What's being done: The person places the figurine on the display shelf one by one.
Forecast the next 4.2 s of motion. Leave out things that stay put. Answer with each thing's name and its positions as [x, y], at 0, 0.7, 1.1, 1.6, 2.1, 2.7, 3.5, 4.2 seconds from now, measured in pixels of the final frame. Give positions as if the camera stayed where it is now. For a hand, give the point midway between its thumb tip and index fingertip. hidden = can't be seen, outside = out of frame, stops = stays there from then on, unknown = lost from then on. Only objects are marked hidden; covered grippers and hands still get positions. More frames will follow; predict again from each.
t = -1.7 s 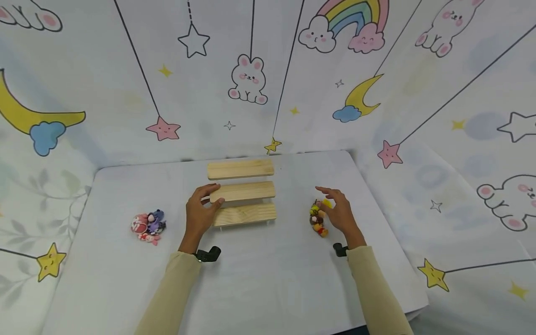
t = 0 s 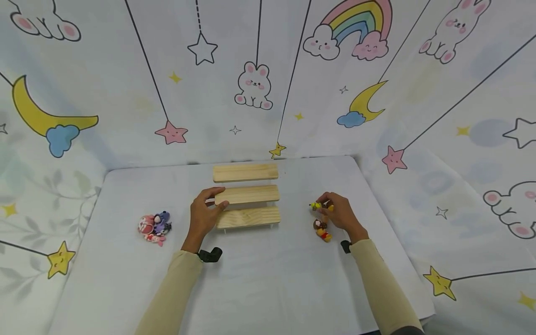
yellow-green figurine: [317, 206] [308, 187] [298, 176] [285, 168] [274, 166] stops
right hand: [320, 207] [309, 191] [300, 179] [286, 170] [275, 167] [272, 167] [281, 168] [309, 176]

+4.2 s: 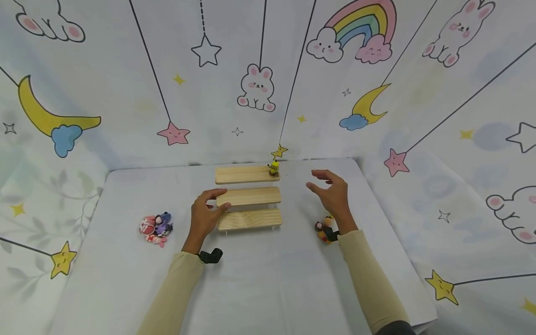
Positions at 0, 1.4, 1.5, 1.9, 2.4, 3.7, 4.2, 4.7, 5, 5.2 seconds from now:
round yellow figurine: [336, 213] [336, 213] [335, 212] [333, 209] [327, 202] [322, 191] [305, 185] [285, 190] [277, 193] [274, 194]
right hand: [311, 178] [339, 208] [338, 209] [338, 204] [334, 198] [323, 189] [307, 184] [286, 189] [278, 192] [275, 192]

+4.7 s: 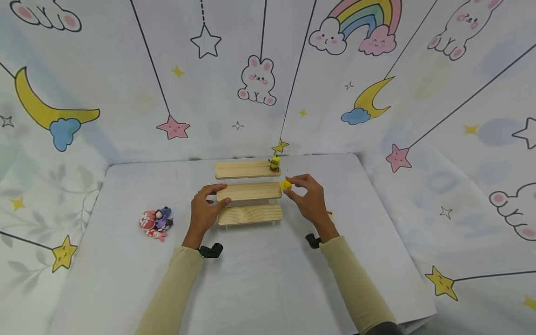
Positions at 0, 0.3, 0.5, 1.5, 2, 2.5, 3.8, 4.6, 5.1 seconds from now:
round yellow figurine: [286, 185] [277, 189] stops
small beige figurine: [328, 217] [328, 217] [328, 217] [328, 217] [328, 217] [328, 217] [330, 217] [330, 204] [328, 198]
right hand: [287, 185] [278, 187] [276, 187] [281, 187] [303, 191] [323, 195] [330, 217] [330, 203] [330, 196]

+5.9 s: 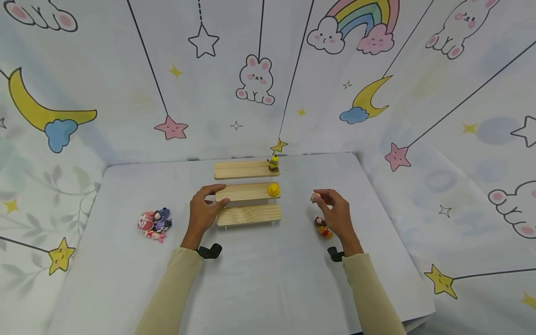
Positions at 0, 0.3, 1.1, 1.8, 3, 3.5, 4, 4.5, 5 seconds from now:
small beige figurine: [315, 198] [307, 199] [291, 203] [279, 211] stops
right hand: [317, 195] [308, 196] [291, 201] [278, 208] [275, 209] [277, 209] [291, 207] [319, 203] [327, 211]

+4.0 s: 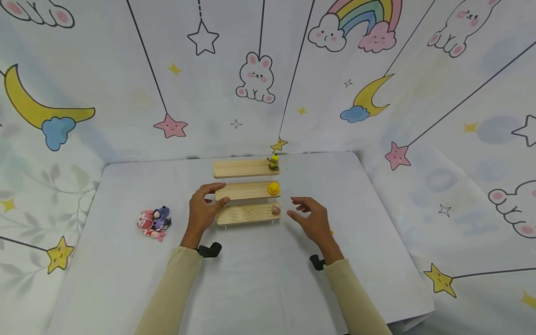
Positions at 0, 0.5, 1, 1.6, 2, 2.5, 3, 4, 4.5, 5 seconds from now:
brown reindeer figurine: [320, 221] [320, 221] [320, 221] [319, 220] [318, 219] [317, 217] [316, 212] [312, 199] [307, 190] [300, 179]
right hand: [291, 206] [319, 202] [327, 210] [323, 217] [319, 220] [316, 217] [313, 211] [309, 198] [304, 191] [297, 179]

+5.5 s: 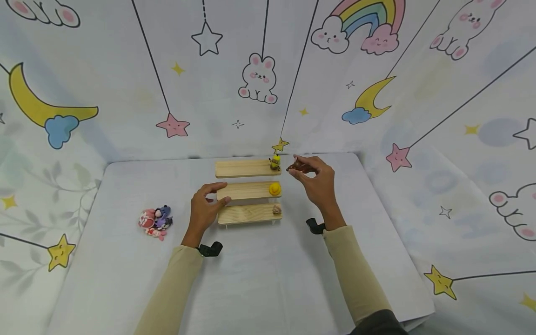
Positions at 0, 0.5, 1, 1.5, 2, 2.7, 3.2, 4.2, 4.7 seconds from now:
brown reindeer figurine: [296, 166] [286, 153] [266, 153] [259, 158] [256, 163] stops
right hand: [294, 164] [283, 153] [264, 151] [257, 157] [255, 164] [254, 161] [266, 153] [309, 174] [320, 194]

